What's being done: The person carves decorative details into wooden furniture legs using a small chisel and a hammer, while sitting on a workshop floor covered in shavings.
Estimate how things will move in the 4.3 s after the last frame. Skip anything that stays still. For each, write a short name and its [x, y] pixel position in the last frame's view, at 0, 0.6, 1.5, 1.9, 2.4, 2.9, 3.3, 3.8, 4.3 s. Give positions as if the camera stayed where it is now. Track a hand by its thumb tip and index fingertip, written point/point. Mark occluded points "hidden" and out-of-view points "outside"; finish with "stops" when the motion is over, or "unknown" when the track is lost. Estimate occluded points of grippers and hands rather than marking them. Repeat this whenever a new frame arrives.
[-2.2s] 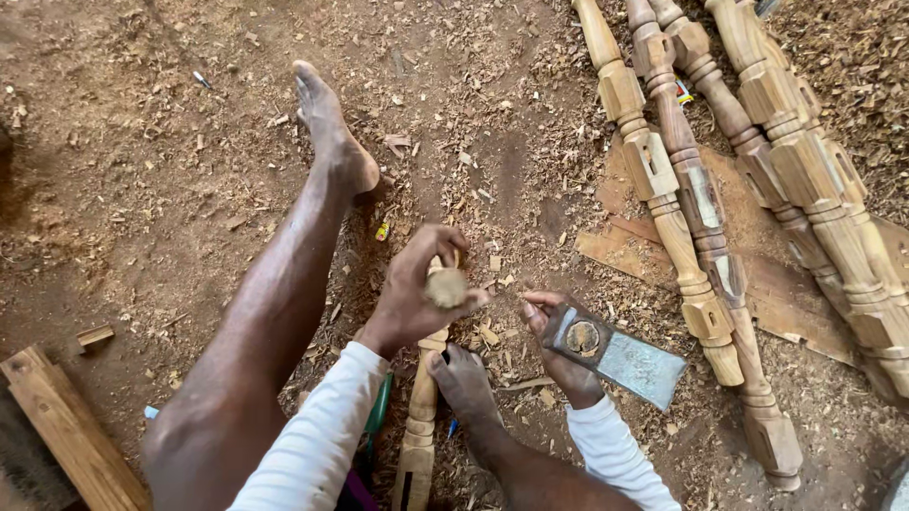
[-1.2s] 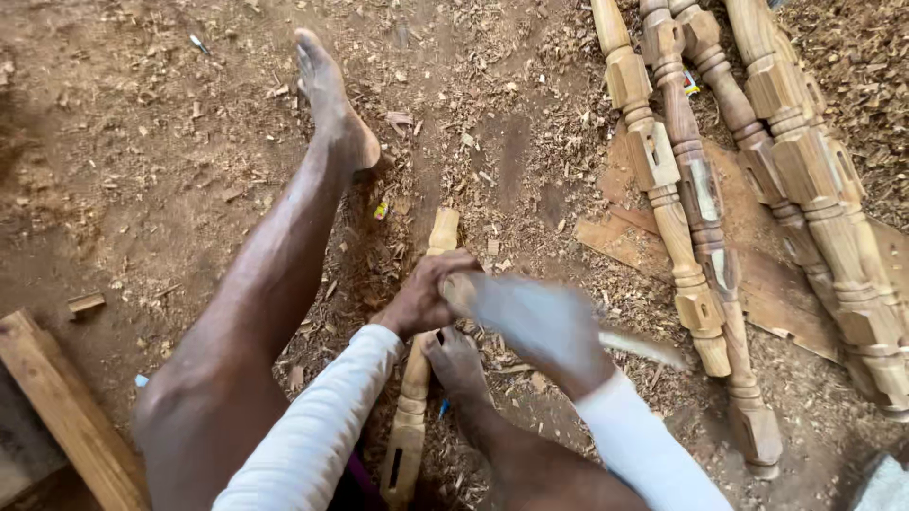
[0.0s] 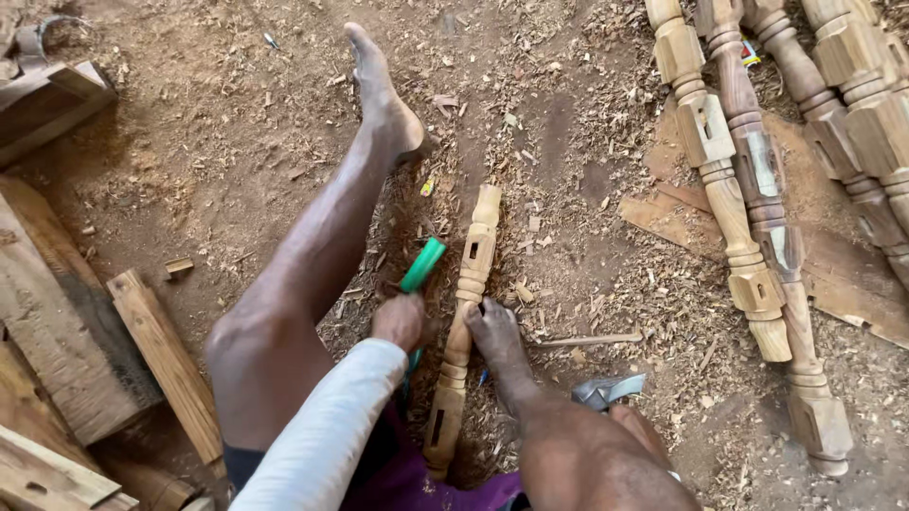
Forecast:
steel hammer with wedge-shaped head: [606, 390] [609, 397] [583, 374] [656, 307] [587, 251] [600, 280] [557, 295] [602, 292] [606, 289]
chisel with dark green handle: [412, 362] [413, 225] [488, 215] [498, 233] [491, 229] [473, 234] [473, 233] [461, 215] [495, 211]
left hand: [426, 316]/[409, 305] [441, 228]/[421, 214] [514, 236]/[506, 219] [518, 251]/[512, 237] [510, 248]/[503, 230] [494, 269]/[498, 240] [497, 260]/[497, 247] [504, 235]/[495, 234] [531, 230]/[513, 226]
right hand: [464, 294]/[486, 291] [471, 303]/[462, 323] [542, 368]/[557, 373] [578, 297]/[603, 268] [505, 255]/[526, 213] [484, 266]/[521, 218] [476, 288]/[497, 253] [526, 285]/[554, 240] [531, 281]/[557, 234]

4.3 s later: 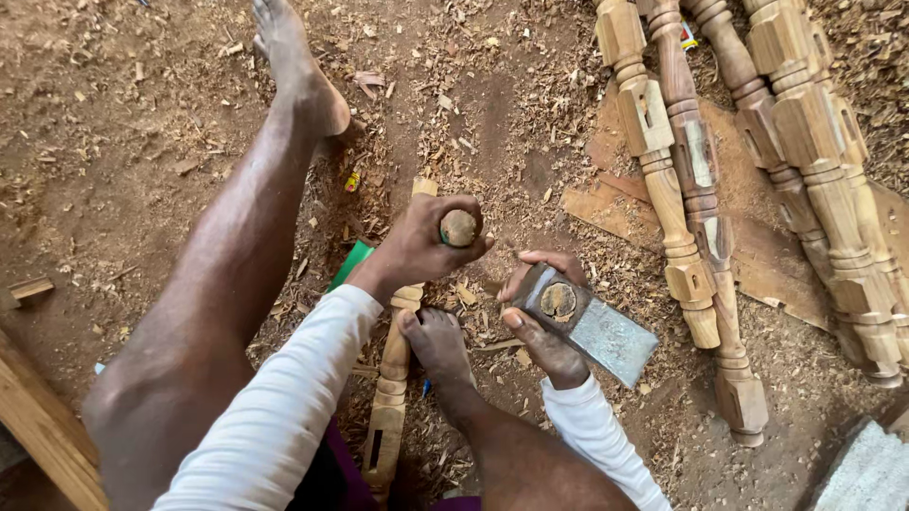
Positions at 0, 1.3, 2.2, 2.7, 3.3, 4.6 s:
steel hammer with wedge-shaped head: [579, 319] [451, 249] [565, 278] [578, 275] [570, 274] [522, 278]
chisel with dark green handle: [456, 230] hidden [439, 258] [421, 214] [366, 212] [390, 234]
left hand: [493, 247]/[473, 242] [436, 249]/[434, 216] [463, 265]/[450, 264] [458, 233]/[447, 233] [401, 217]/[376, 189] [427, 222]/[414, 226]
right hand: [499, 311]/[525, 255] [370, 267]/[390, 224] [493, 265]/[512, 215] [513, 272]/[527, 224] [503, 269]/[518, 218] [439, 276]/[462, 207]

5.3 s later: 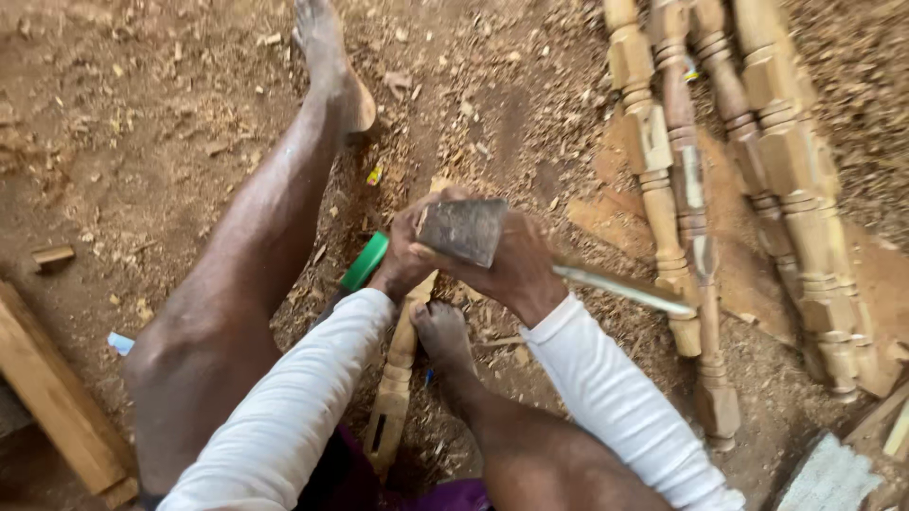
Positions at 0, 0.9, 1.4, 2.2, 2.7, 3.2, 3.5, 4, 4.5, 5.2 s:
steel hammer with wedge-shaped head: [469, 234] [593, 279] [593, 267] [572, 271] [496, 202] [479, 206] [496, 214] [482, 262] [597, 258] [606, 262]
chisel with dark green handle: hidden [433, 237] [401, 210] [419, 214] hidden hidden hidden hidden [427, 294] [454, 284]
left hand: [448, 237]/[453, 208] [469, 253]/[461, 254] [448, 208]/[427, 215] [457, 210]/[444, 217] [472, 229]/[474, 207] [456, 228]/[465, 224] [458, 226]/[455, 225] [468, 264]/[464, 217] [459, 298]/[448, 294] [484, 267]/[470, 269]
right hand: [418, 256]/[426, 212] [545, 273]/[551, 240] [532, 259]/[541, 215] [506, 267]/[518, 222] [429, 229]/[457, 173] [415, 234]/[439, 213] [424, 240]/[458, 177] [418, 279]/[432, 236] [537, 240]/[546, 203] [551, 251]/[556, 209]

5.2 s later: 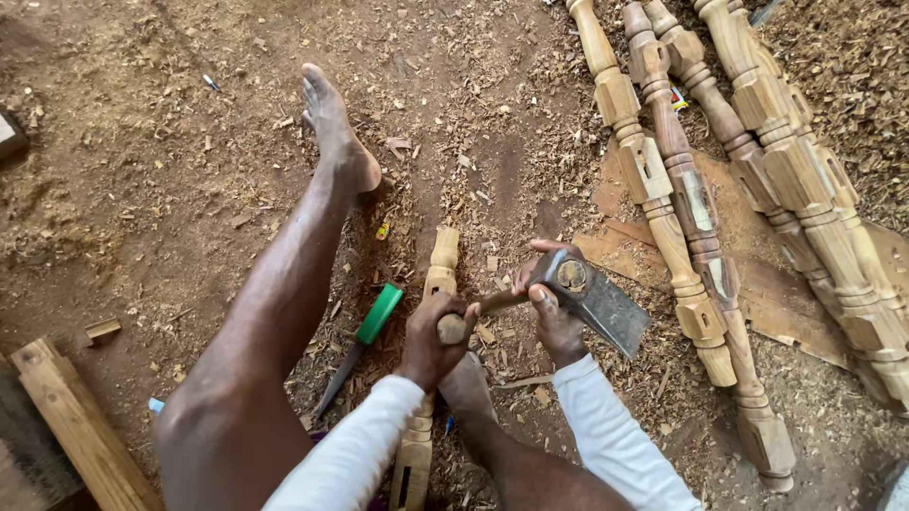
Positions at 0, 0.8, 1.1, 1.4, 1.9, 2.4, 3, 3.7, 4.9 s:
steel hammer with wedge-shaped head: [585, 294] [568, 293] [565, 292] [578, 271] [540, 316] [603, 323] hidden hidden hidden
chisel with dark green handle: [452, 328] [422, 244] [423, 254] [438, 271] [442, 252] [434, 297] [378, 360] [384, 354] [384, 354]
left hand: [477, 309]/[465, 312] [461, 239]/[445, 248] [468, 256]/[450, 263] [472, 274]/[453, 278] [468, 272]/[457, 269] [469, 285]/[460, 283] [418, 344]/[374, 314] [413, 384]/[408, 369] [329, 426]/[323, 409]
right hand: [529, 288]/[534, 248] [506, 289]/[516, 245] [504, 291]/[513, 246] [480, 274]/[514, 211] [467, 320]/[483, 279] [541, 311]/[557, 280] [615, 420]/[620, 406] [863, 466]/[896, 455] [712, 382]/[737, 351]

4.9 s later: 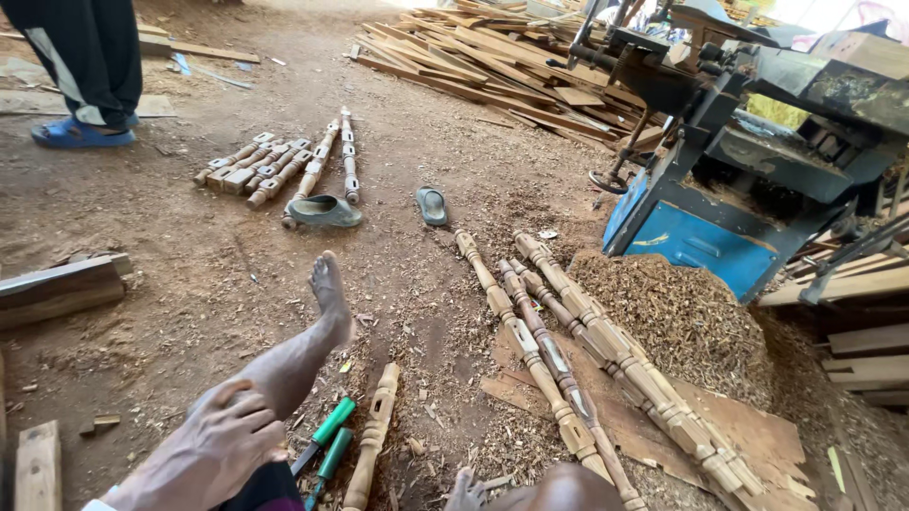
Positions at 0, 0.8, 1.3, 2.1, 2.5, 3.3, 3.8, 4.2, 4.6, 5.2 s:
steel hammer with wedge-shaped head: hidden [649, 452] [527, 325] [497, 398] [461, 395] [457, 391] [452, 393] [425, 352] [404, 343] [359, 378]
chisel with bright green handle: [325, 430] [325, 430] [325, 430] [325, 430] [297, 452] [336, 351] [333, 357] [339, 369] [338, 377] [343, 384]
left hand: [266, 452]/[263, 443] [345, 477]/[346, 493] [342, 499]/[329, 504] [312, 480]/[301, 489] [298, 498]/[285, 480] [367, 381]/[359, 380] [364, 388]/[355, 391] [370, 407]/[362, 403] [363, 414]/[368, 408] [363, 431]/[370, 419]
right hand: [536, 456]/[554, 440] [597, 464]/[629, 449] [502, 325]/[491, 301] [478, 390]/[477, 389] [429, 392]/[440, 382] [427, 387]/[436, 379] [422, 391]/[432, 381] [386, 365]/[392, 355] [344, 367]/[348, 355] [322, 382]/[334, 369]

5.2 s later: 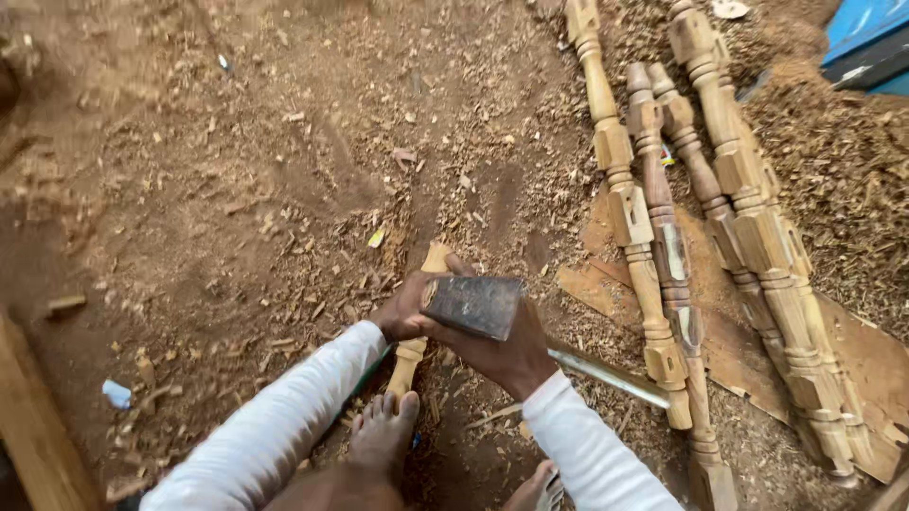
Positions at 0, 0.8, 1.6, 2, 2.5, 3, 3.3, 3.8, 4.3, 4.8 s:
steel hammer with wedge-shaped head: [476, 307] [579, 363] [575, 365] [569, 367] [545, 326] [603, 332] [513, 304] [542, 348] [589, 348] [585, 352]
chisel with bright green handle: [441, 291] [450, 307] [455, 261] [453, 265] [464, 297] [462, 300] [464, 289] [468, 272] [432, 265] [481, 332]
left hand: [456, 318]/[462, 293] [480, 313]/[468, 305] [472, 283]/[457, 288] [474, 285]/[461, 289] [472, 330]/[490, 285] [479, 321]/[485, 293] [467, 317]/[471, 293] [476, 276]/[478, 275] [457, 264]/[443, 260] [483, 341]/[481, 322]
right hand: [415, 308]/[432, 275] [521, 336]/[535, 293] [519, 348]/[532, 305] [514, 351]/[531, 305] [461, 335]/[507, 262] [494, 342]/[506, 289] [455, 321]/[481, 289] [460, 361]/[478, 290] [550, 339]/[554, 296] [536, 346]/[537, 301]

